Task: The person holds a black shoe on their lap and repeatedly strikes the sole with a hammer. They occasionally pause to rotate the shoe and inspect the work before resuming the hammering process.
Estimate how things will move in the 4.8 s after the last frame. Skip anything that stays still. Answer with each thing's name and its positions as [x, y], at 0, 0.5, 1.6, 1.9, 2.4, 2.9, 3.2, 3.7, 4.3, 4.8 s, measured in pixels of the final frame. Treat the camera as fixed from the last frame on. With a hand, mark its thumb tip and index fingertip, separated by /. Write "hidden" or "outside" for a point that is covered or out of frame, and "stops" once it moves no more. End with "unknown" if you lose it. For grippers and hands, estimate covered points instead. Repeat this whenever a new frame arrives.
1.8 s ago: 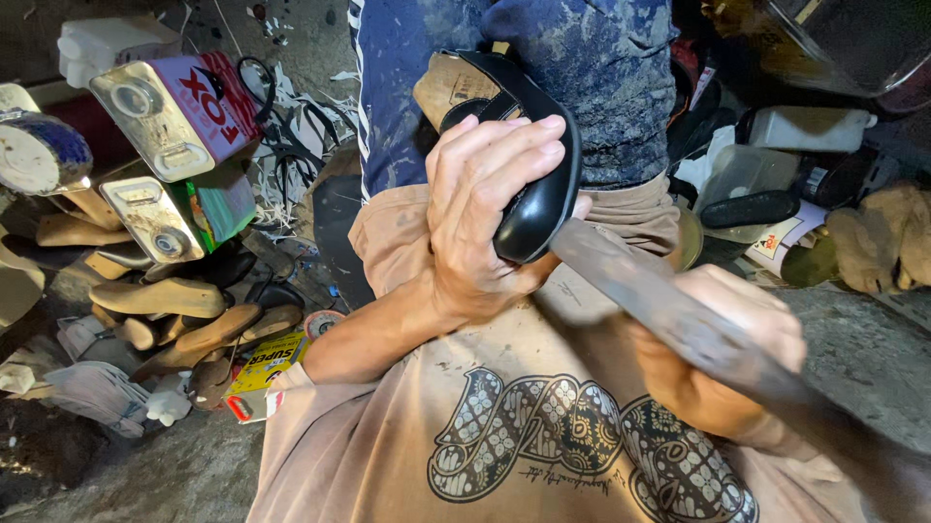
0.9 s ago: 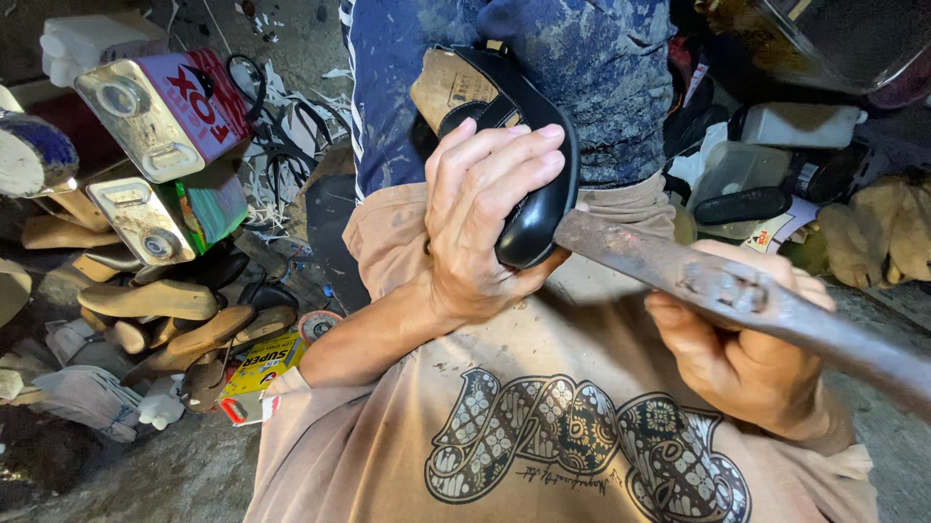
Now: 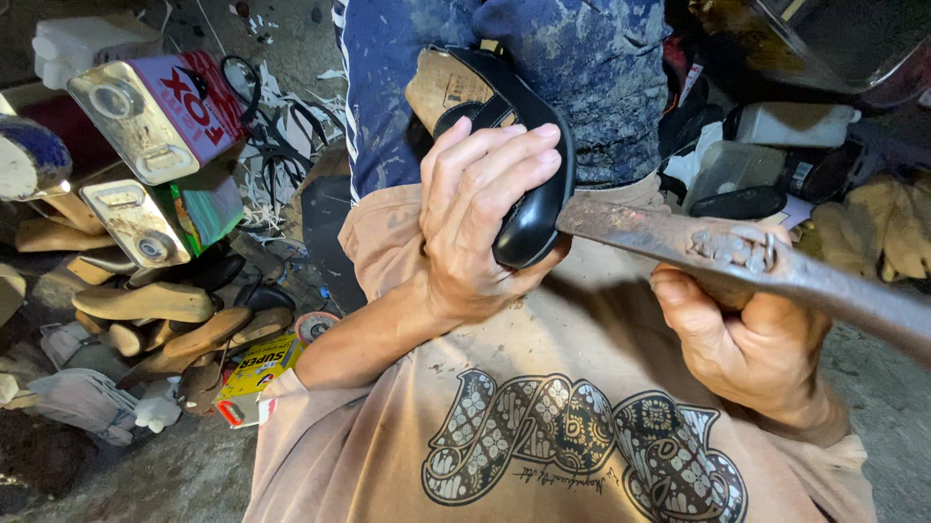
black leather shoe on a wooden last: [508, 145] [519, 141] [538, 121] [538, 121] [438, 171] [433, 163] [432, 168] [436, 187] [510, 122] [505, 114]
cobbler's hammer with rusty steel head: [735, 254] [738, 292] [666, 339] [646, 340] [741, 167] [624, 227] [652, 203] [742, 130] [928, 130] [713, 200]
left hand: [567, 232]/[546, 170] [593, 217]/[575, 134] [622, 163]/[618, 74] [643, 154]/[619, 66] [510, 236]/[477, 168] [489, 264]/[470, 177] [494, 255]/[461, 182] [502, 272]/[458, 195] [642, 136]/[595, 66] [638, 141]/[595, 57]
right hand: [671, 285]/[706, 255] [671, 299]/[707, 261] [660, 308]/[679, 290] [630, 308]/[656, 299] [701, 189]/[713, 190] [597, 277]/[605, 239] [599, 248]/[613, 198] [682, 174]/[686, 174] [822, 165]/[787, 167] [719, 159]/[709, 187]

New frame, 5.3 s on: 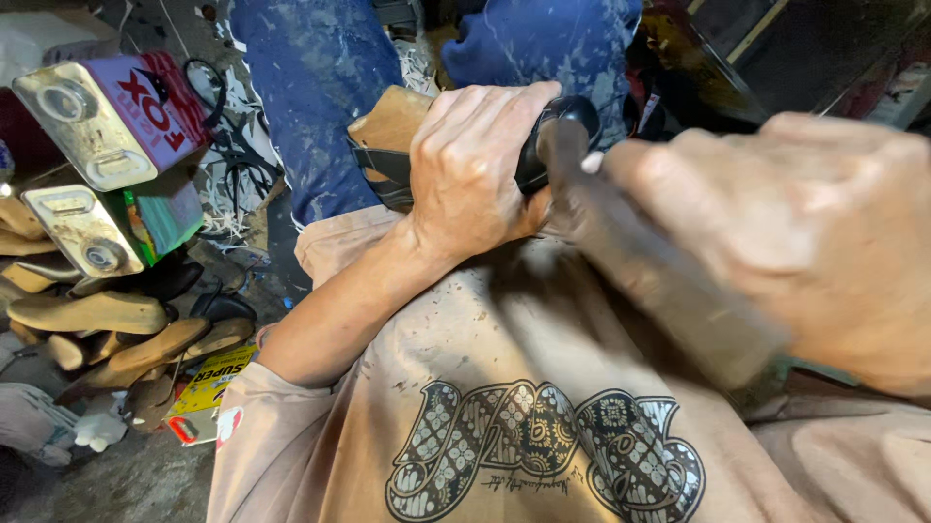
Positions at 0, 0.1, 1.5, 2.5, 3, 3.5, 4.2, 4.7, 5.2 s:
black leather shoe on a wooden last: [473, 148] [463, 150] [421, 238] [349, 255] [325, 244] [306, 244] [299, 244] [299, 243] [299, 222]
cobbler's hammer with rusty steel head: [618, 232] [671, 196] [728, 274] [547, 232] [452, 266] [458, 287] [466, 250] [373, 326] [442, 264]
left hand: [573, 188]/[554, 98] [589, 174]/[555, 98] [490, 302]/[459, 229] [367, 350]/[360, 255] [308, 354]/[311, 264] [282, 356]/[290, 268] [126, 287]/[278, 250] [143, 284]/[298, 255] [116, 205]/[252, 220]
right hand: [584, 223]/[631, 188] [655, 245]/[706, 242] [657, 288]/[673, 283] [523, 274]/[515, 243] [443, 308]/[430, 265] [435, 303]/[427, 286] [433, 301]/[440, 254] [372, 323]/[361, 301] [419, 271]/[430, 255]

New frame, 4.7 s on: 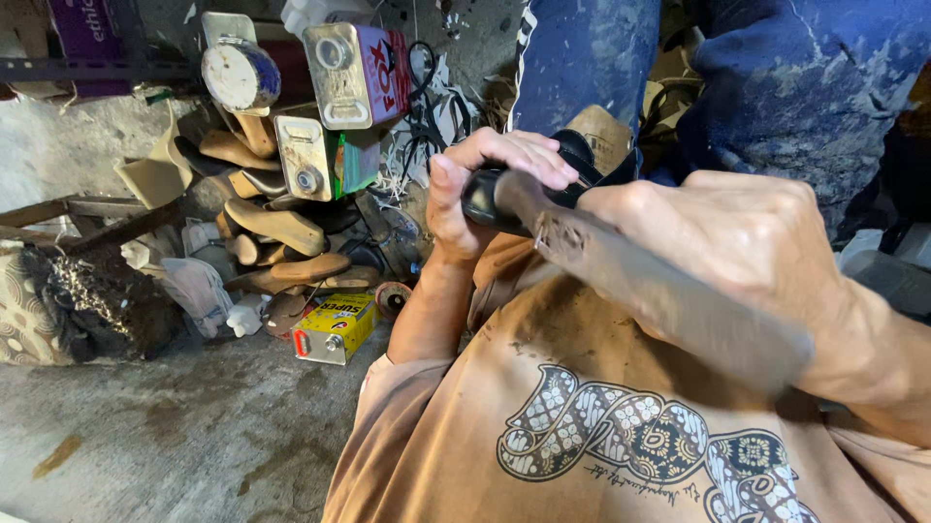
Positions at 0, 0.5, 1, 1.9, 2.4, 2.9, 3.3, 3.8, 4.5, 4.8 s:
black leather shoe on a wooden last: [545, 174] [530, 166] [521, 174] [581, 177] [563, 166] [543, 164] [529, 164] [489, 266] [489, 156] [468, 136]
cobbler's hammer with rusty steel head: [596, 254] [640, 234] [605, 240] [733, 249] [681, 241] [686, 230] [692, 222] [850, 215] [795, 244] [782, 250]
left hand: [435, 170]/[531, 188] [412, 117]/[494, 156] [414, 121]/[499, 160] [507, 124]/[591, 159] [489, 110]/[565, 152] [438, 99]/[512, 138] [402, 128]/[478, 160] [368, 178]/[427, 165] [418, 116]/[513, 86] [379, 94]/[472, 57]
right hand: [598, 251]/[592, 230] [620, 235]/[631, 225] [592, 239]/[593, 231] [705, 237]/[687, 256] [680, 231]/[669, 231] [649, 251]/[668, 242] [653, 252]/[659, 218] [798, 244]/[798, 294] [847, 254]/[872, 258] [867, 222]/[876, 223]

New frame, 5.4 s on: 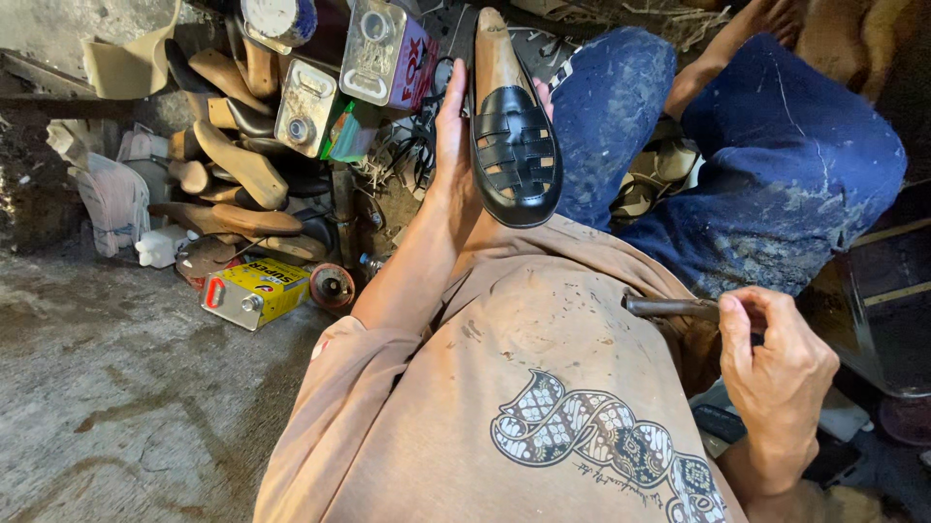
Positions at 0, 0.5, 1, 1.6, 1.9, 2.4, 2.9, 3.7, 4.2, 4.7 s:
black leather shoe on a wooden last: [512, 123] [520, 158] [520, 150] [541, 150] [684, 166] [673, 165] [678, 159] [681, 177] [700, 179] [705, 178]
cobbler's hammer with rusty steel head: [713, 315] [675, 305] [675, 305] [692, 315] [703, 309] [858, 354] outside [784, 333] outside outside
left hand: [459, 65]/[538, 86] [483, 95]/[551, 121] [460, 99]/[529, 108] [464, 107]/[536, 104] [669, 321]/[715, 212] [730, 220]/[757, 159] [743, 215]/[755, 166] [740, 247]/[766, 164] [787, 232]/[785, 173] [792, 241]/[785, 176]
right hand: [734, 306]/[739, 308] [522, 277]/[537, 222] [541, 253]/[562, 208] [693, 330]/[715, 337] [668, 329]/[700, 333] [811, 360]/[817, 347] [865, 297]/[860, 293] [737, 346]/[729, 368] [868, 325]/[866, 317] outside/[883, 375]

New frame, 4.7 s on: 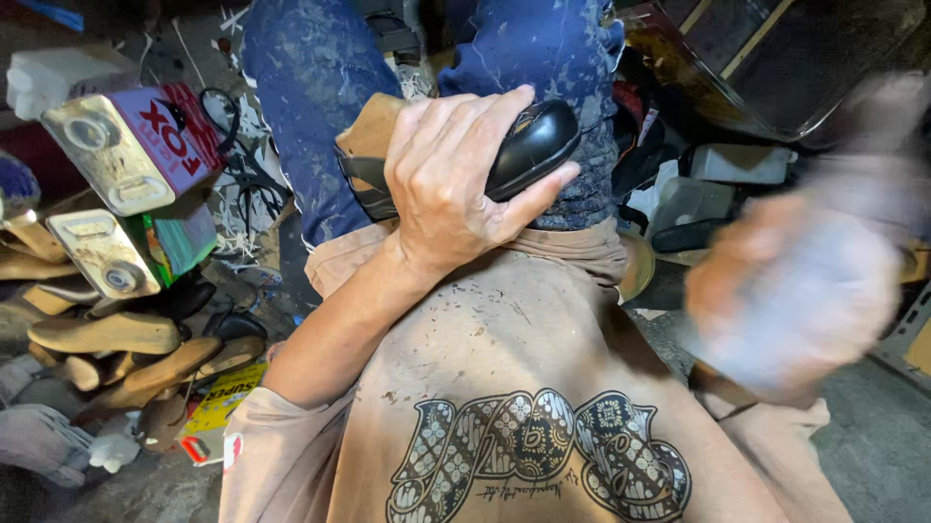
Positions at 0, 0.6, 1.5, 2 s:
cobbler's hammer with rusty steel head: [829, 232] [731, 195] [664, 238] [730, 208]
right hand: [781, 237]/[731, 251] [662, 229]/[679, 228] [620, 254]/[657, 222] [644, 264]/[661, 215]

